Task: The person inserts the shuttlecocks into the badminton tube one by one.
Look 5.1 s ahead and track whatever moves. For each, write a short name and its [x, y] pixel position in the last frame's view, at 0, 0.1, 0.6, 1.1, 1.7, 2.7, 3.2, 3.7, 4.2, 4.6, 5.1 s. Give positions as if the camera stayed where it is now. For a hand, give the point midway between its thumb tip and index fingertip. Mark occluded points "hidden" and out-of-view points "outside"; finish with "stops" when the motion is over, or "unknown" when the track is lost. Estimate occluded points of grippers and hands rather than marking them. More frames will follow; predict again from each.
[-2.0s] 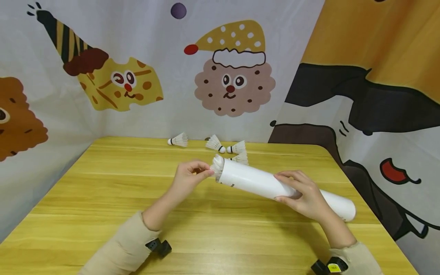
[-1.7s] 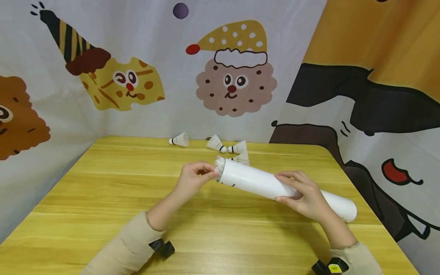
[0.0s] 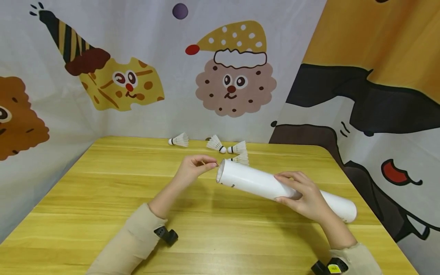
white feather shuttlecock: [216, 144] [216, 144] [216, 144] [216, 144] [216, 144] [216, 147] [211, 151] [208, 149] [207, 149] [208, 154] [207, 160]
left hand: [217, 164] [215, 160] [210, 148] [207, 142] [207, 142] [210, 147] [207, 149] [203, 149] [200, 151] [199, 155] [198, 163]

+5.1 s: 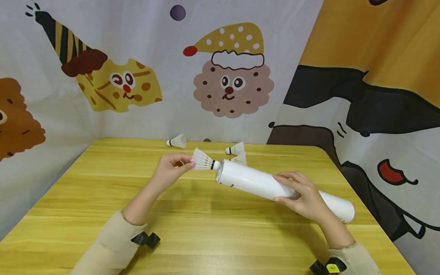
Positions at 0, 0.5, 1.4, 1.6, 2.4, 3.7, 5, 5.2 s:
white feather shuttlecock: [205, 161] [213, 169] [217, 171] [218, 170] hidden hidden hidden hidden
left hand: [196, 164] [206, 174] [217, 178] [219, 177] [223, 178] [202, 157] [183, 140] [181, 139]

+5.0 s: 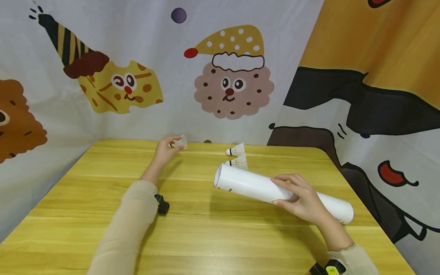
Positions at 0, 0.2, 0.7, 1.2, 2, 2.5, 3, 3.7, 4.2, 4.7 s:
white feather shuttlecock: [179, 143] [179, 143] [180, 142] [181, 141] [182, 145] [180, 148] [179, 150] [178, 149] [184, 150] [189, 155]
left hand: [183, 141] [182, 140] [181, 138] [181, 137] [181, 140] [178, 141] [175, 143] [174, 142] [180, 142] [187, 147]

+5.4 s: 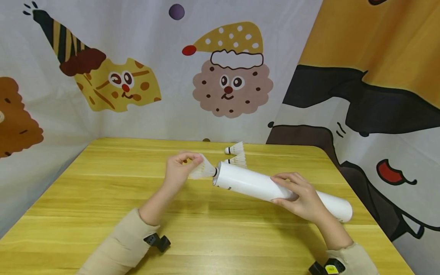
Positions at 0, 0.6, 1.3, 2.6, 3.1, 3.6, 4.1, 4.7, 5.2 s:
white badminton tube: [280, 192] [280, 193] [280, 193] [280, 193] [281, 191] [289, 187] [301, 183] [314, 180] [321, 180]
white feather shuttlecock: [203, 167] [208, 173] [212, 176] hidden hidden hidden hidden hidden hidden
left hand: [202, 158] [209, 166] [212, 173] [220, 175] [220, 168] [218, 165] [215, 161] [216, 158] [226, 156]
right hand: [274, 192] [273, 192] [273, 193] [272, 193] [276, 192] [285, 187] [296, 180] [310, 177] [316, 175]

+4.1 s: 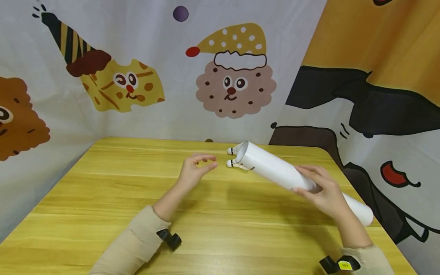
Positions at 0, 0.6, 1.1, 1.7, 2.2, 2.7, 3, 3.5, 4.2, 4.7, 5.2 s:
white badminton tube: [304, 184] [317, 181] [324, 181] [327, 181] [327, 181] [327, 181] [326, 181] [326, 182] stops
white feather shuttlecock: [234, 163] [234, 163] [234, 163] [234, 163] [245, 163] [246, 164] [246, 163] [243, 164] [235, 157] [235, 148] [242, 143]
white feather shuttlecock: [234, 150] [234, 150] [234, 150] [234, 150] [234, 150] [234, 150] [240, 145] stops
left hand: [218, 161] [219, 158] [229, 156] [241, 155] [248, 155] [248, 157] [247, 157] [242, 157] [228, 149] [228, 140] [232, 133]
right hand: [299, 181] [313, 178] [319, 176] [320, 176] [320, 176] [321, 176] [320, 176] stops

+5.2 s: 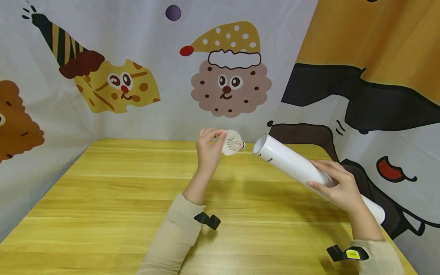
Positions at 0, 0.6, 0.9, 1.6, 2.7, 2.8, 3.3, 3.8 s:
white badminton tube: [318, 180] [315, 181] [314, 181] [314, 181] [310, 183] stops
white feather shuttlecock: [232, 143] [240, 145] [244, 148] [247, 151] [247, 156] [247, 155] hidden hidden
left hand: [228, 132] [235, 135] [241, 138] [247, 146] [252, 154] [252, 153] [243, 145] [237, 141]
right hand: [313, 174] [309, 176] [308, 177] [308, 178] [304, 181] [303, 181] [306, 179] [307, 178]

